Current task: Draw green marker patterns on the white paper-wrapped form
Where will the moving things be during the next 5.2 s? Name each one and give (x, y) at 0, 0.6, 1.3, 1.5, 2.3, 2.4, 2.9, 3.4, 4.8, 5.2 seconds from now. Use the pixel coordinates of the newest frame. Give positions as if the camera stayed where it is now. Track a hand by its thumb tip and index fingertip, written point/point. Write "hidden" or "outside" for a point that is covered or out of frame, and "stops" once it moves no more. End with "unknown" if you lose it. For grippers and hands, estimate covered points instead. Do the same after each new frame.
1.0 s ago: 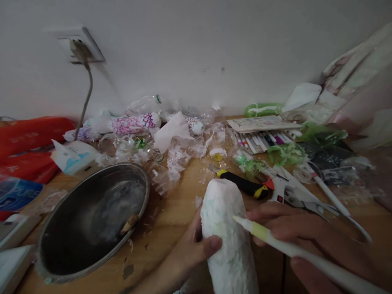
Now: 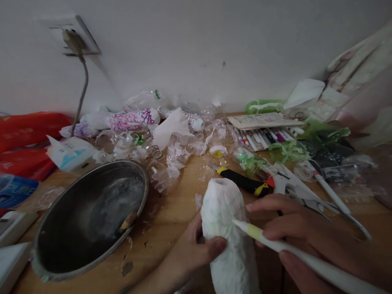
white marker with light green band: (300, 256) (305, 250) (307, 247) (308, 248) (319, 261) (319, 265) (327, 255) (298, 236) (256, 259) (273, 214)
left hand: (226, 239)/(228, 209) (226, 237)/(220, 198) (229, 241)/(220, 196) (229, 242)/(223, 199) (229, 255)/(228, 202) (229, 256)/(229, 202) (226, 258)/(227, 200) (218, 226)/(219, 200) (219, 232)/(200, 190) (222, 233)/(222, 204)
right hand: (272, 242)/(263, 240) (270, 234)/(261, 225) (266, 230)/(256, 224) (267, 230)/(258, 223) (281, 245)/(280, 248) (285, 251)/(282, 254) (291, 242)/(288, 247) (269, 221)/(255, 203) (241, 283)/(236, 253) (250, 211)/(251, 207)

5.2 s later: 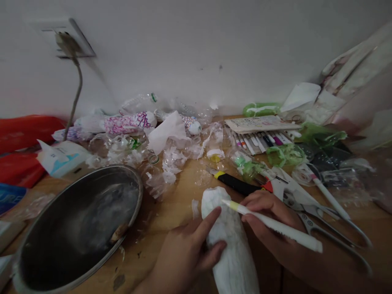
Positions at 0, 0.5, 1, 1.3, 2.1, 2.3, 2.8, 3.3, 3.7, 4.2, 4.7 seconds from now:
white marker with light green band: (271, 224) (270, 218) (270, 213) (274, 212) (271, 221) (269, 221) (279, 209) (268, 251) (257, 256) (270, 228) (273, 226)
left hand: (219, 243)/(220, 211) (218, 241)/(217, 212) (222, 242)/(223, 216) (223, 242)/(221, 219) (222, 242)/(227, 222) (223, 242)/(227, 222) (221, 245)/(225, 223) (209, 237)/(221, 220) (210, 228)/(207, 218) (210, 236)/(223, 218) (210, 237)/(222, 219)
right hand: (248, 220)/(248, 216) (247, 210)/(248, 212) (249, 204)/(250, 210) (252, 203)/(254, 210) (247, 214)/(248, 222) (248, 212)/(248, 221) (253, 201)/(251, 204) (245, 253)/(234, 236) (237, 256)/(229, 246) (249, 220)/(250, 220) (251, 219)/(253, 223)

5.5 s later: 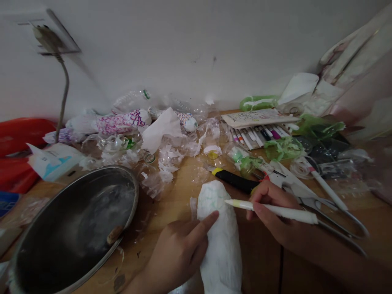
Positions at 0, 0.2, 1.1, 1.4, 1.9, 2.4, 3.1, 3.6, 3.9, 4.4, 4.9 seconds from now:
white paper-wrapped bottle form: (220, 238) (220, 239) (220, 240) (220, 240) (215, 239) (214, 239) (211, 239) stops
white marker with light green band: (271, 210) (270, 207) (266, 207) (263, 208) (252, 202) (257, 198) (255, 205) (254, 213) (257, 206) (254, 205) (257, 201)
left hand: (205, 231)/(218, 216) (204, 232)/(218, 216) (204, 232)/(218, 217) (204, 231)/(218, 216) (208, 227)/(210, 210) (207, 229)/(215, 213) (196, 228)/(210, 214) (195, 231)/(214, 216) (194, 235)/(213, 217) (194, 232)/(210, 217) (195, 230)/(209, 218)
right hand: (250, 202)/(254, 208) (250, 203)/(252, 208) (245, 204)/(247, 208) (244, 203)/(246, 209) (241, 204)/(233, 198) (247, 199)/(238, 197) (246, 206)/(238, 203) (244, 215)/(235, 212) (249, 208)/(240, 206) (248, 204)/(239, 202) (246, 201)/(238, 200)

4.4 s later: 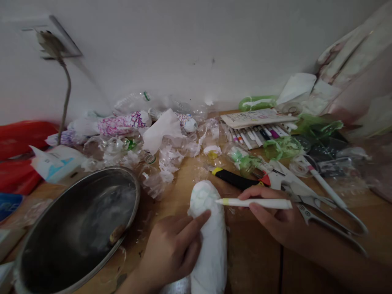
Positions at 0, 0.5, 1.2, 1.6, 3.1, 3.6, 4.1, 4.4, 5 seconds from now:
white paper-wrapped bottle form: (210, 238) (209, 239) (209, 238) (222, 234) stops
white marker with light green band: (254, 203) (257, 199) (246, 224) (251, 251) (257, 191) (258, 186) (246, 190) (250, 185) (253, 182)
left hand: (195, 230)/(211, 215) (196, 228)/(209, 217) (198, 222)/(196, 212) (210, 229)/(199, 219) (208, 228)/(220, 208) stops
right hand: (247, 202)/(239, 200) (246, 199)/(238, 199) (237, 236)/(228, 212) (245, 286)/(235, 255) (254, 186)/(249, 190) (254, 184)/(250, 186) (243, 189)/(239, 189) (246, 181)/(244, 184) (249, 179)/(246, 183)

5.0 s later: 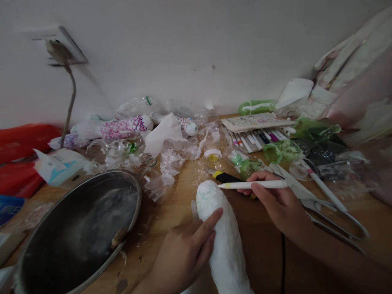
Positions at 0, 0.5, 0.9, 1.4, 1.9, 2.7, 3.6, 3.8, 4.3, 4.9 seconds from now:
white paper-wrapped bottle form: (224, 238) (212, 240) (212, 240) (212, 240) (209, 240) (208, 241) (219, 240) (219, 240) (222, 240) (228, 239)
white marker with light green band: (253, 185) (253, 199) (242, 204) (248, 197) (245, 214) (250, 205) (250, 212) (256, 207) (265, 205) (259, 211)
left hand: (210, 233)/(222, 211) (205, 231)/(202, 218) (201, 227)/(209, 213) (199, 226)/(209, 212) (200, 233)/(202, 223) (199, 238)/(201, 225) (214, 257)/(217, 231) (212, 257)/(218, 231) (215, 255)/(219, 231) (225, 262)/(231, 231)
right hand: (250, 182)/(246, 186) (250, 198)/(247, 200) (240, 204)/(238, 206) (244, 195)/(243, 198) (242, 215)/(238, 214) (247, 202)/(246, 207) (246, 213)/(242, 214) (250, 206)/(248, 208) (259, 203)/(256, 204) (253, 209)/(250, 213)

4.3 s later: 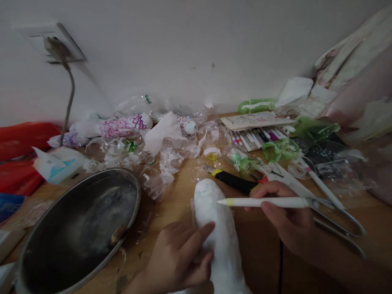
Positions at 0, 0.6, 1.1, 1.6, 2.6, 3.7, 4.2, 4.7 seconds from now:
white paper-wrapped bottle form: (220, 237) (227, 236) (227, 235) (228, 234) (235, 235) (221, 243) (227, 241) (229, 240)
white marker with light green band: (263, 203) (257, 208) (257, 207) (269, 198) (287, 188) (258, 209) (253, 213) (266, 218)
left hand: (213, 251)/(217, 228) (223, 258)/(229, 228) (222, 256)/(229, 228) (220, 245)/(218, 225) (223, 249)/(221, 222) (206, 234)/(207, 236) (217, 248)/(224, 226) (218, 249)/(225, 227)
right hand: (257, 200)/(254, 202) (251, 206)/(249, 210) (252, 204)/(248, 206) (262, 195)/(258, 197) (275, 181)/(270, 187) (249, 217)/(238, 197) (248, 211)/(237, 212) (256, 216)/(246, 219)

